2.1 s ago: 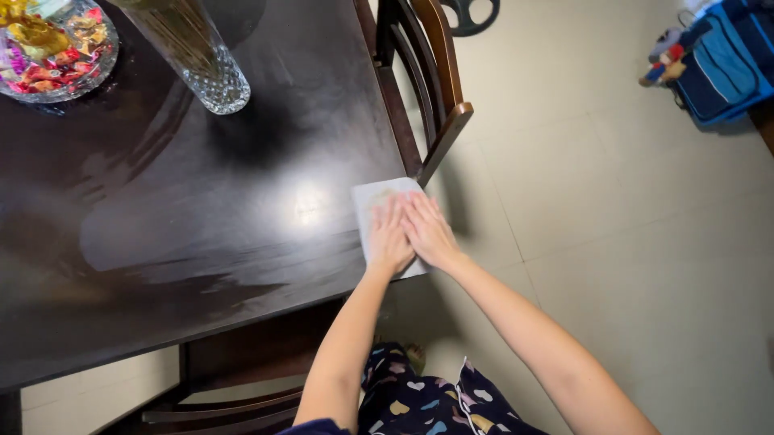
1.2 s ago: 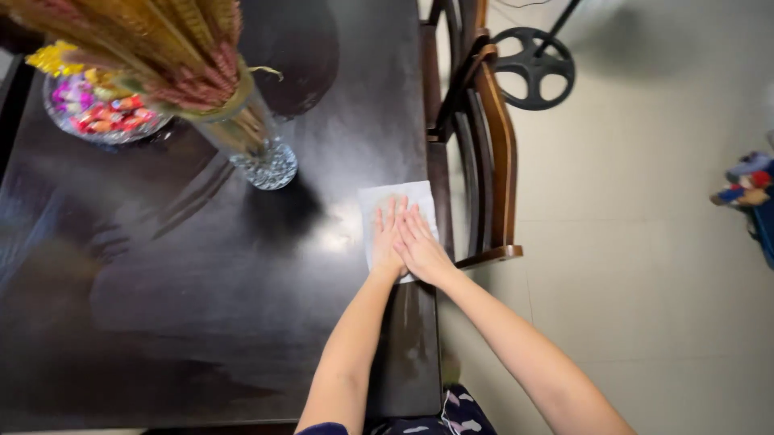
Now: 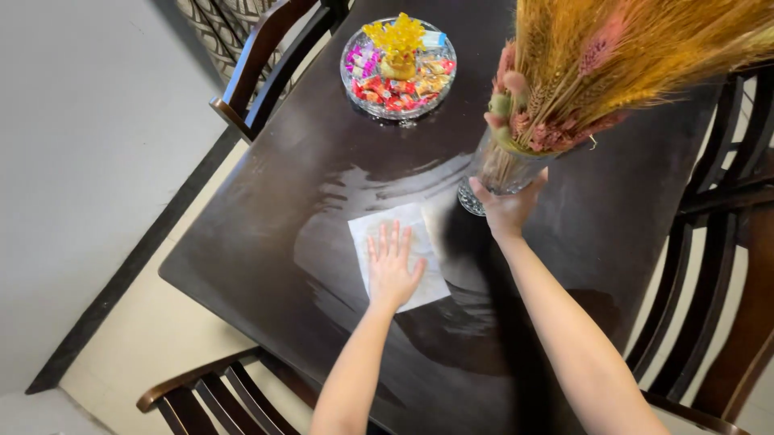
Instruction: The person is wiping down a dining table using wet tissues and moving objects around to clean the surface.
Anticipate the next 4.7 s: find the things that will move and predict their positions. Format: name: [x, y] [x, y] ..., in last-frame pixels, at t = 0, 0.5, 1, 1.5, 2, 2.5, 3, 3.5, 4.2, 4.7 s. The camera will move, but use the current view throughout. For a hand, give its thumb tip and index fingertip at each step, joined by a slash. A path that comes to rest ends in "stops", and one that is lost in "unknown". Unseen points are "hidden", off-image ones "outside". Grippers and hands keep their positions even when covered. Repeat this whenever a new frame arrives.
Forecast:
white wet tissue: [398, 257] [396, 257] [311, 221] [461, 237] [324, 257] [500, 335] [599, 291] [653, 165] [689, 29] [661, 70]
glass vase with dried flowers: [518, 151] [371, 100] [363, 105] stops
left hand: [424, 261]/[407, 226] [421, 258]/[401, 225] [340, 214]/[317, 193] [447, 225]/[434, 200] [353, 256]/[331, 231] [530, 339]/[512, 302] [633, 300]/[620, 264] [684, 178]/[676, 145] [699, 35]/[682, 16] [664, 73]/[657, 54]
right hand: [472, 179]/[544, 161] [346, 138]/[396, 98] [356, 165]/[384, 129] [426, 201]/[436, 182] [392, 274]/[389, 248] [528, 314]/[526, 286] [640, 287]/[637, 262] [656, 172]/[647, 150] [723, 11]/outside [714, 31]/[701, 17]

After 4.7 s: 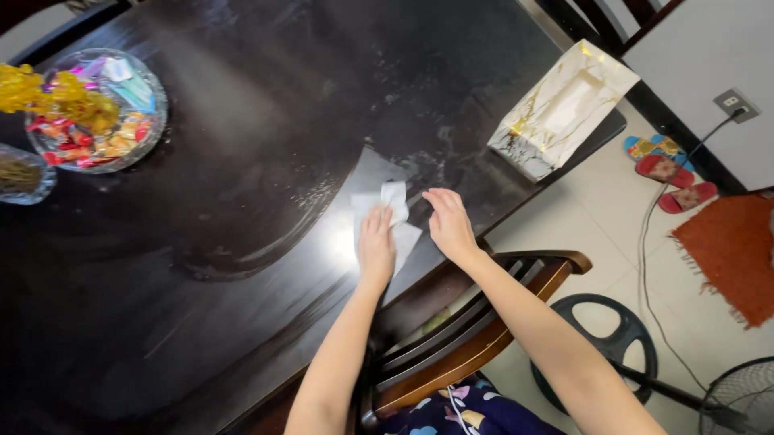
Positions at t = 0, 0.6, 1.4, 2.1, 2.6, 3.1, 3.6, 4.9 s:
white wet tissue: [386, 226] [286, 277] [387, 212] [233, 297] [387, 140] [254, 204] outside outside
left hand: [389, 229]/[389, 207] [329, 266]/[315, 241] [409, 226]/[398, 197] [292, 285]/[274, 257] [412, 157]/[399, 129] [310, 207]/[291, 180] [99, 402]/[57, 400] [95, 297]/[63, 287]
right hand: [437, 214]/[426, 193] [377, 243]/[368, 228] [415, 215]/[410, 205] [330, 251]/[323, 239] [424, 177]/[425, 156] [339, 210]/[338, 190] [151, 356]/[137, 337] [143, 292]/[139, 270]

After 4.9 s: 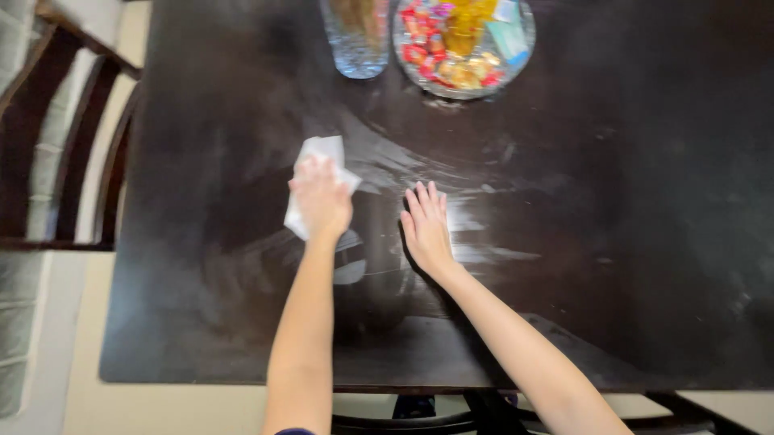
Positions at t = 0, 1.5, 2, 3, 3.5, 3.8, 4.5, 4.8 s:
white wet tissue: [321, 185] [549, 337] [694, 333] [669, 279] stops
left hand: [344, 186]/[327, 160] [602, 377]/[608, 340] [760, 377]/outside outside outside outside outside outside
right hand: [403, 215]/[408, 193] [615, 337]/[621, 313] outside outside outside outside outside outside

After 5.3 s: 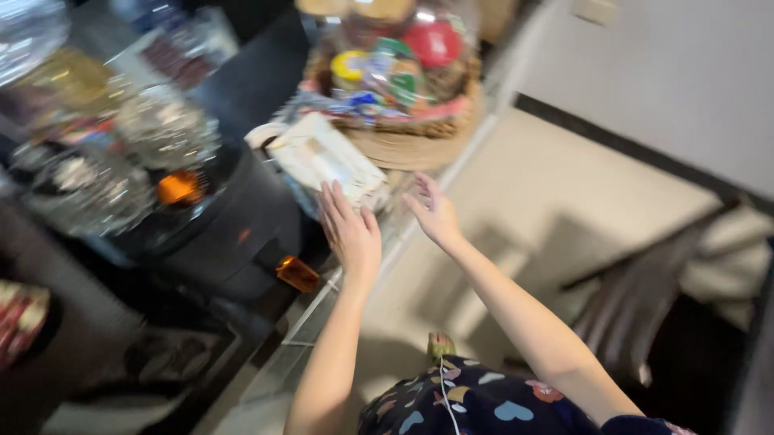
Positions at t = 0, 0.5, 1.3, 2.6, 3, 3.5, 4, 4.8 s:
marble-patterned tissue box: [327, 163] [332, 188] stops
left hand: [361, 206]/[330, 182] [527, 358]/[544, 336] outside outside outside outside outside outside
right hand: [405, 198]/[418, 174] [535, 340]/[547, 322] outside outside outside outside outside outside

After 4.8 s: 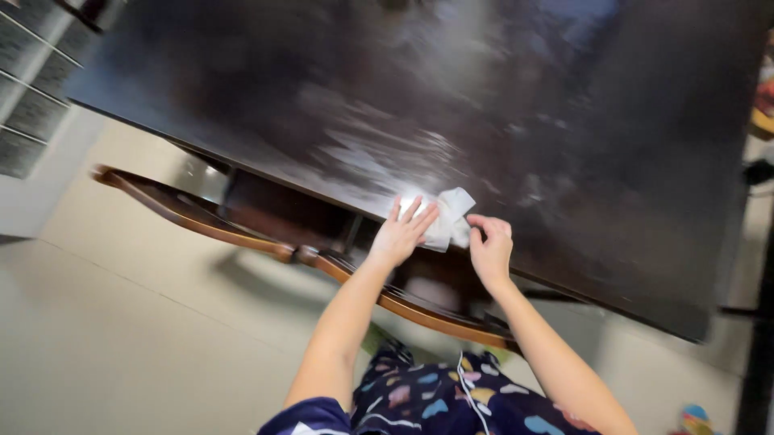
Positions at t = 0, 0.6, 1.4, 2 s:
white wet tissue: [435, 219] [251, 152] outside outside
left hand: [422, 239]/[434, 207] [262, 159]/[265, 140] outside outside
right hand: [474, 229]/[471, 220] [289, 166]/[290, 134] outside outside

